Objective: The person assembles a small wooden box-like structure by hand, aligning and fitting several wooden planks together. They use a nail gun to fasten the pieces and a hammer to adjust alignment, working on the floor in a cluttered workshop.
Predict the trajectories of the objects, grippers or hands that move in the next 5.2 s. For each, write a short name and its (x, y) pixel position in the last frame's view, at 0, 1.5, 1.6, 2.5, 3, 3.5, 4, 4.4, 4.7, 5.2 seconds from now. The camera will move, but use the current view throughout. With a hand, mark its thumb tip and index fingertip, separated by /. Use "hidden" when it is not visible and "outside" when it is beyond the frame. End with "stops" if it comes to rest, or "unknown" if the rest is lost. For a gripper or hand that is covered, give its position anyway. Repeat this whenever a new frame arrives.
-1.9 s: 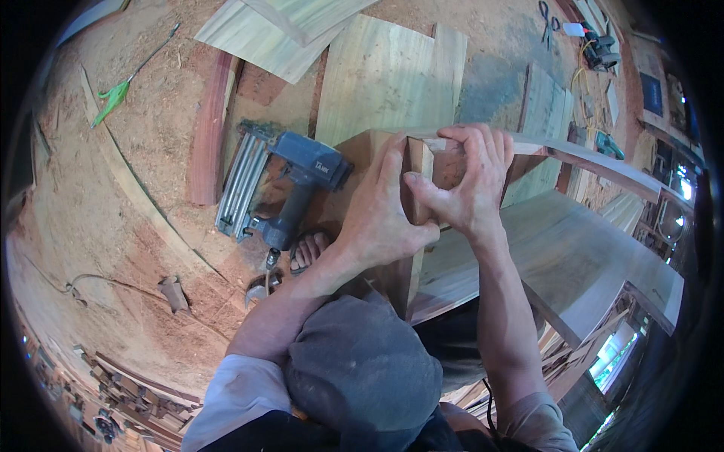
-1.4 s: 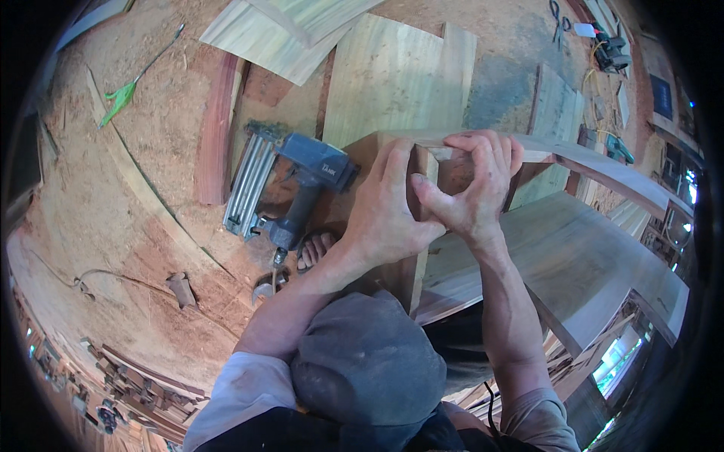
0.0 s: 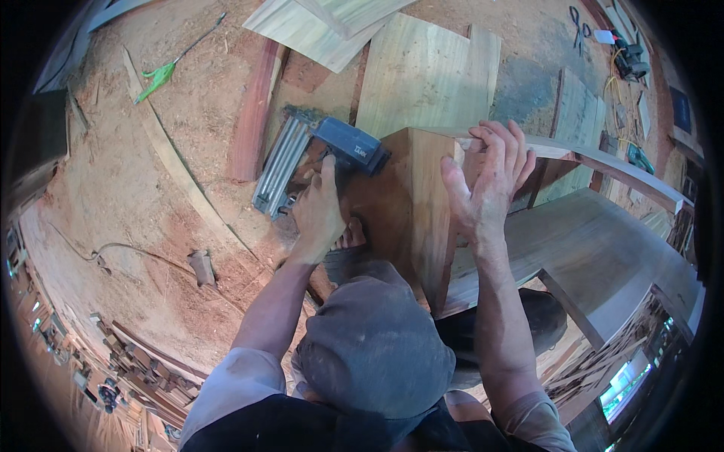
blue pneumatic nail gun: (317, 160) (345, 53) (348, 53) (361, 54) (324, 165) (333, 192) (335, 191) (335, 193) (320, 192) (337, 188)
wooden box-like plank structure: (523, 215) (532, 195) (532, 195) (539, 190) (523, 188) (524, 212) (529, 214) (540, 216) (533, 219) (528, 217)
left hand: (342, 199)/(326, 154) (325, 65)/(320, 52) (330, 61)/(324, 52) (348, 41)/(332, 67) (305, 206)/(324, 170) (343, 231)/(359, 192) (345, 227)/(363, 188) (351, 224)/(363, 188) (328, 205)/(350, 182) (348, 209)/(368, 178)
right hand: (447, 163)/(476, 133) (445, 174)/(493, 152) (445, 175)/(493, 153) (437, 187)/(487, 163) (452, 177)/(495, 158) (462, 163)/(501, 149) (460, 160)/(498, 148) (460, 155)/(492, 140) (466, 158)/(477, 135) (467, 155)/(473, 135)

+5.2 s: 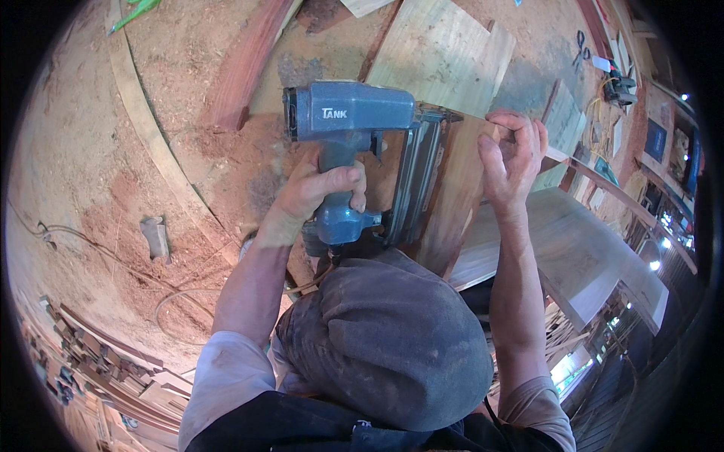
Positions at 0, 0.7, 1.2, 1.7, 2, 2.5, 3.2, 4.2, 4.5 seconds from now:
blue pneumatic nail gun: (360, 147) (345, 147) (348, 146) (349, 147) (338, 143) (345, 146) (150, 149) (131, 191) (131, 191)
claw hammer with yellow and black handle: (292, 282) (292, 282) (292, 282) (292, 282) (292, 282) (292, 282) (292, 282) (262, 206) (380, 109)
wooden box-like plank structure: (534, 206) (533, 205) (528, 200) (525, 198) (527, 199) (525, 196) (510, 200) (512, 178) (518, 169)
left hand: (362, 173)/(375, 143) (348, 161)/(361, 149) (347, 154)/(357, 143) (349, 157)/(355, 144) (335, 146)/(345, 144) (342, 148)/(351, 142) (181, 166)/(178, 152) (274, 226)/(267, 226) (372, 122)/(370, 131)
right hand: (483, 139)/(492, 121) (486, 137)/(489, 121) (486, 138)/(491, 122) (486, 138)/(491, 122) (486, 137)/(491, 122) (486, 138)/(491, 122) (484, 134)/(487, 120) (510, 98)/(520, 81) (507, 107)/(514, 92)

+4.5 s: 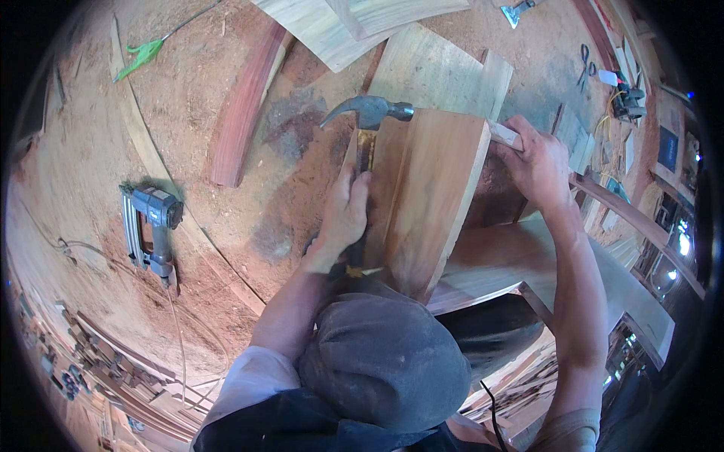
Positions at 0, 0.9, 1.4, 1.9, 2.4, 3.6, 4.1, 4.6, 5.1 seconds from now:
claw hammer with yellow and black handle: (364, 164) (359, 140) (411, 54) (388, 88) (378, 148) (352, 285) (344, 291) (335, 281) (286, 282)
wooden box-like plank structure: (509, 215) (505, 238) (489, 245) (482, 242) (482, 214) (496, 155) (504, 162) (509, 178) (504, 166)
left hand: (361, 173)/(361, 180) (356, 156)/(348, 161) (414, 58)/(387, 61) (375, 104)/(358, 122) (373, 137)/(362, 154) (358, 260)/(357, 265) (353, 271)/(353, 279) (328, 272)/(327, 263) (259, 244)/(242, 242)
right hand: (499, 149)/(506, 132) (509, 169)/(507, 147) (511, 174)/(506, 152) (502, 173)/(501, 148) (502, 133)/(508, 123) (472, 262)/(491, 251) (471, 270)/(490, 261) (455, 274)/(477, 267) (443, 283)/(464, 268)

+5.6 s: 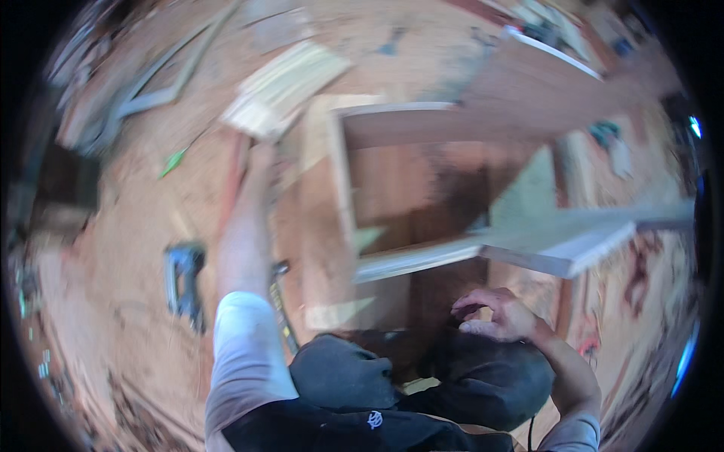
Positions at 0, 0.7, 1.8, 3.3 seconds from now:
pale rectangular wooden board with grey streaks: (262, 111) (150, 157) hidden hidden
left hand: (269, 135)/(268, 145) (121, 218)/(132, 211) unknown
right hand: (462, 324)/(461, 306) (541, 333)/(534, 317) (660, 324)/(647, 301) unknown

